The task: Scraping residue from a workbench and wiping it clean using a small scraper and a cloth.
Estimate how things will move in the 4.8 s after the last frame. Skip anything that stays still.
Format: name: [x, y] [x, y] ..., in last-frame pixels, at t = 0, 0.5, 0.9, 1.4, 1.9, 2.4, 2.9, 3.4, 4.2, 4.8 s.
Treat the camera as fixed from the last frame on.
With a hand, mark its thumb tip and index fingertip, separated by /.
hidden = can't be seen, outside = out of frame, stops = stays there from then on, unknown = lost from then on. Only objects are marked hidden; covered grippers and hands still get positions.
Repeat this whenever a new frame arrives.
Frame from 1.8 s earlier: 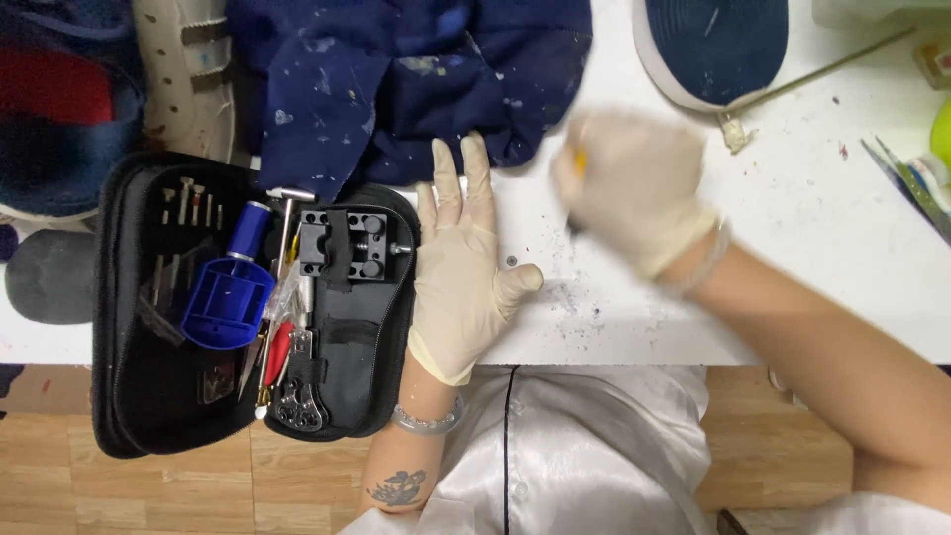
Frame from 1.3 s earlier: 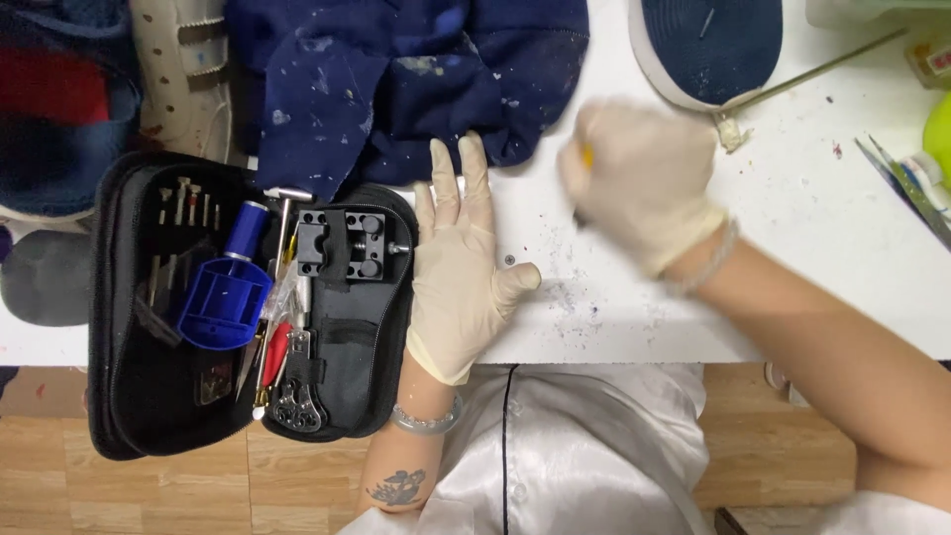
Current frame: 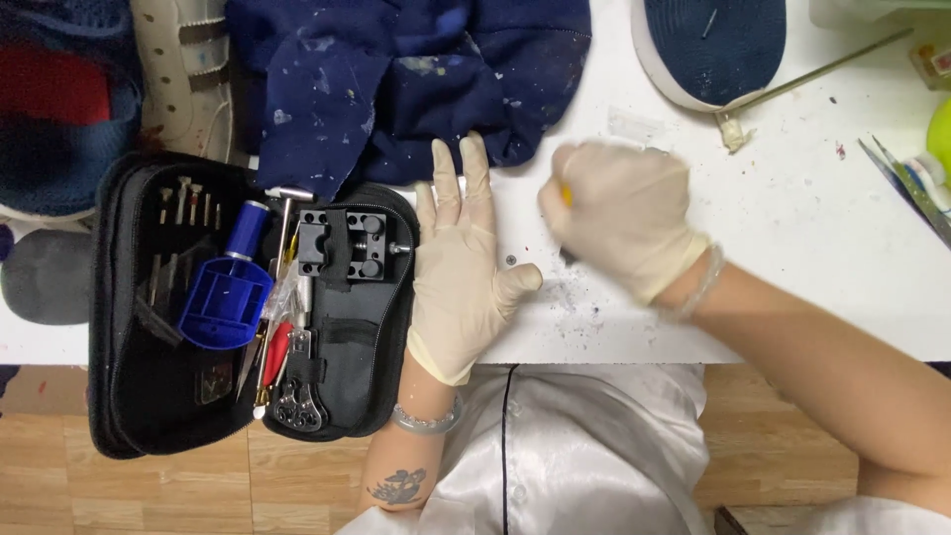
yellow-handled scraper: [568, 211] [578, 211] [599, 160] [566, 159] [565, 164] [562, 171] [549, 214] [549, 237] [577, 209] [575, 255]
right hand: [564, 166]/[588, 180] [575, 163]/[599, 174] [583, 143]/[605, 156] [548, 148]/[571, 157] [548, 150]/[572, 158] [549, 154]/[572, 170] [541, 176]/[569, 193] [543, 204]/[567, 210] [564, 192]/[588, 210] [571, 208]/[593, 229]

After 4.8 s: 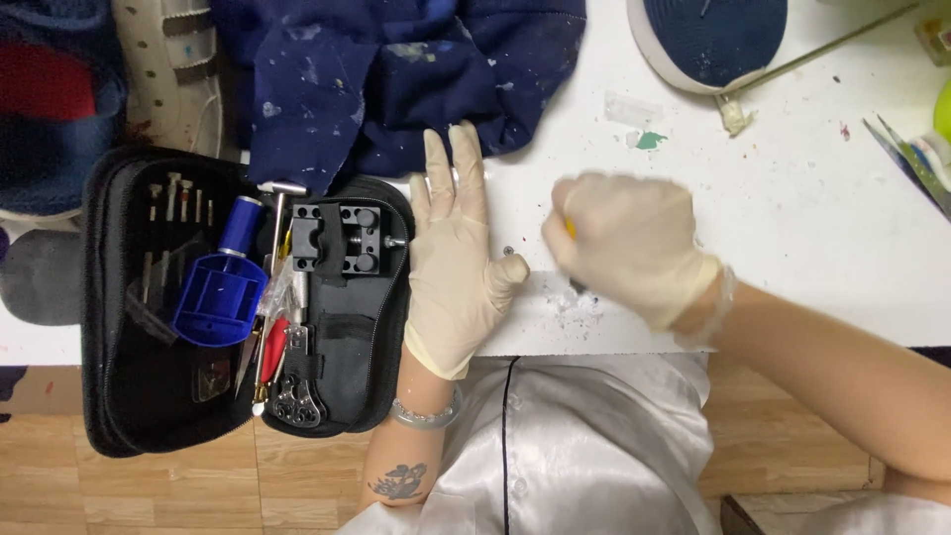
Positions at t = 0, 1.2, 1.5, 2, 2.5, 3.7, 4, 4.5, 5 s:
yellow-handled scraper: [574, 244] [780, 216] [920, 316] [902, 317] [934, 314] [920, 271] [914, 267] [923, 264] [780, 330]
left hand: [526, 281]/[464, 129] [536, 281]/[476, 132] [550, 353]/[504, 187] [683, 419]/[638, 225] [690, 482]/[645, 276] [555, 429]/[494, 336] [560, 407]/[477, 311] [557, 393]/[484, 293] [567, 374]/[486, 278]
right hand: [569, 195]/[592, 216] [763, 158]/[777, 166] [928, 269]/[908, 265] [926, 271]/[920, 273] [950, 298]/[929, 252] [917, 245]/[943, 253] [900, 244]/[936, 255] [916, 239]/[946, 251] [758, 315]/[772, 297]

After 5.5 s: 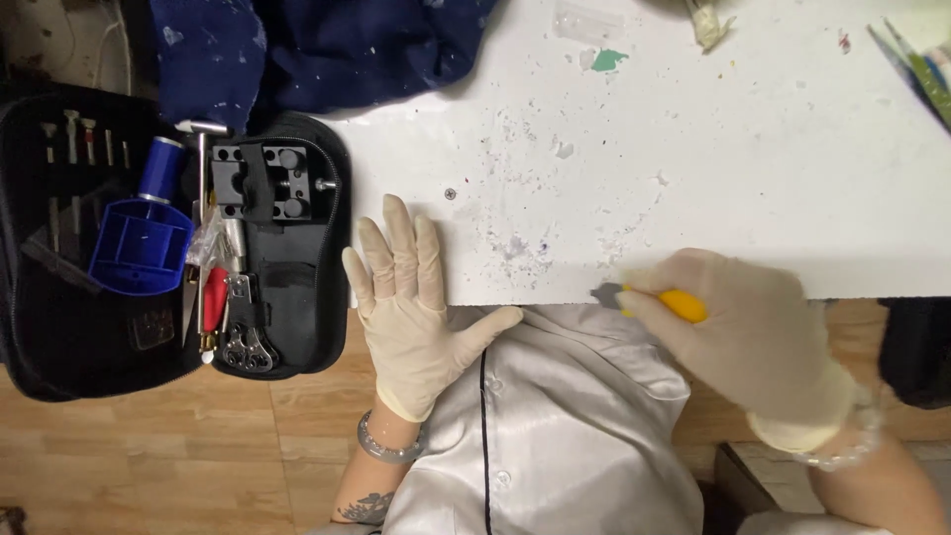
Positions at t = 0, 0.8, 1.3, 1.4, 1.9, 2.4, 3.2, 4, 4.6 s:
yellow-handled scraper: [651, 300] [645, 303] [650, 309] [693, 305] [642, 300] [638, 297] [645, 309] [669, 309] [664, 308]
right hand: [636, 295]/[640, 295] [634, 290]/[632, 295] [628, 298]/[625, 299] [664, 292]/[665, 290] [629, 285]/[625, 286] [621, 287]/[622, 287] [624, 295]/[643, 300] [644, 294]/[647, 294] [642, 289]/[643, 300]

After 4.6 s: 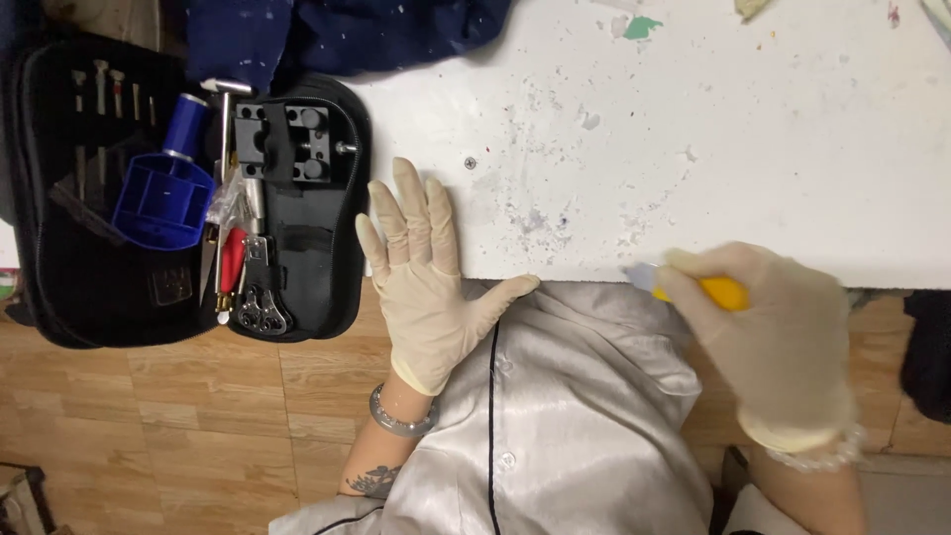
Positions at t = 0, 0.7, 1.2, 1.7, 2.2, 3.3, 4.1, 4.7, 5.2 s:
yellow-handled scraper: [688, 285] [666, 278] [690, 279] [650, 278] [695, 285] [598, 290] [685, 276] [654, 277] [643, 276]
right hand: [665, 265]/[665, 277] [648, 260]/[648, 267] [646, 267]/[653, 267] [622, 266]/[630, 271] [658, 265]/[659, 275] [592, 267]/[592, 278] [646, 251]/[645, 259] [623, 258]/[619, 276] [629, 251]/[633, 262]

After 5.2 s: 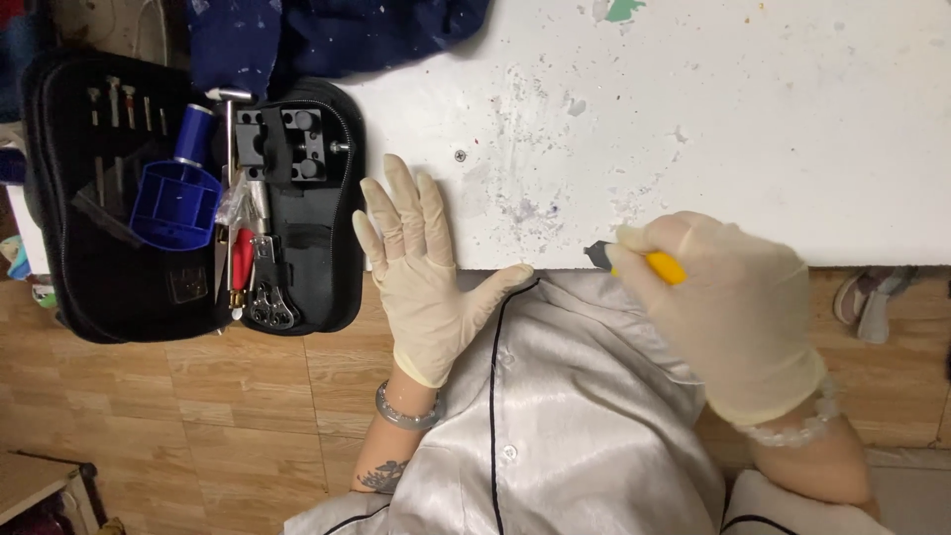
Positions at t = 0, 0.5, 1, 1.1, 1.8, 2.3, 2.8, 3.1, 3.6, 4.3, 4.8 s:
yellow-handled scraper: [637, 262] [620, 262] [607, 265] [646, 256] [713, 267] [691, 207] [436, 94] [433, 127] [432, 106] [426, 115] [423, 156]
left hand: [534, 273]/[422, 176] [534, 272]/[423, 176] [527, 274]/[433, 185] [515, 276]/[437, 199] [500, 301]/[458, 252] [491, 288]/[444, 241] [475, 281]/[423, 240] [481, 273]/[437, 236] [498, 271]/[459, 229] [500, 271]/[471, 242] [501, 270]/[468, 242]
right hand: [622, 237]/[627, 249] [606, 242]/[606, 254] [590, 251]/[589, 259] [619, 245]/[624, 243] [689, 277]/[726, 228] [666, 229]/[665, 183] [406, 91]/[434, 85] [417, 100]/[444, 109] [411, 70]/[433, 81] [405, 90]/[426, 98] [400, 129]/[431, 133]

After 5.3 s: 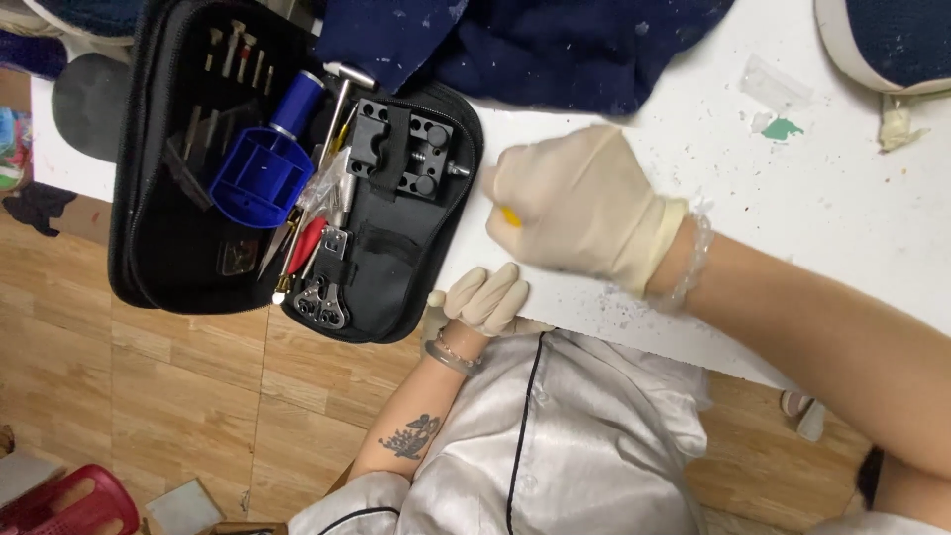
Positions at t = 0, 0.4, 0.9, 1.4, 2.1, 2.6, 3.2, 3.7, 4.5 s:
yellow-handled scraper: [519, 224] [552, 158] [561, 179] [564, 186] [568, 194] [574, 178] [547, 204] [589, 209] [568, 184]
right hand: [511, 180]/[535, 197] [537, 125]/[561, 156] [570, 126]/[591, 180] [559, 222]/[586, 214] [555, 201]/[613, 184] [560, 187]/[614, 170] [560, 188]/[589, 204] [581, 173]/[624, 210] [571, 167]/[608, 179]

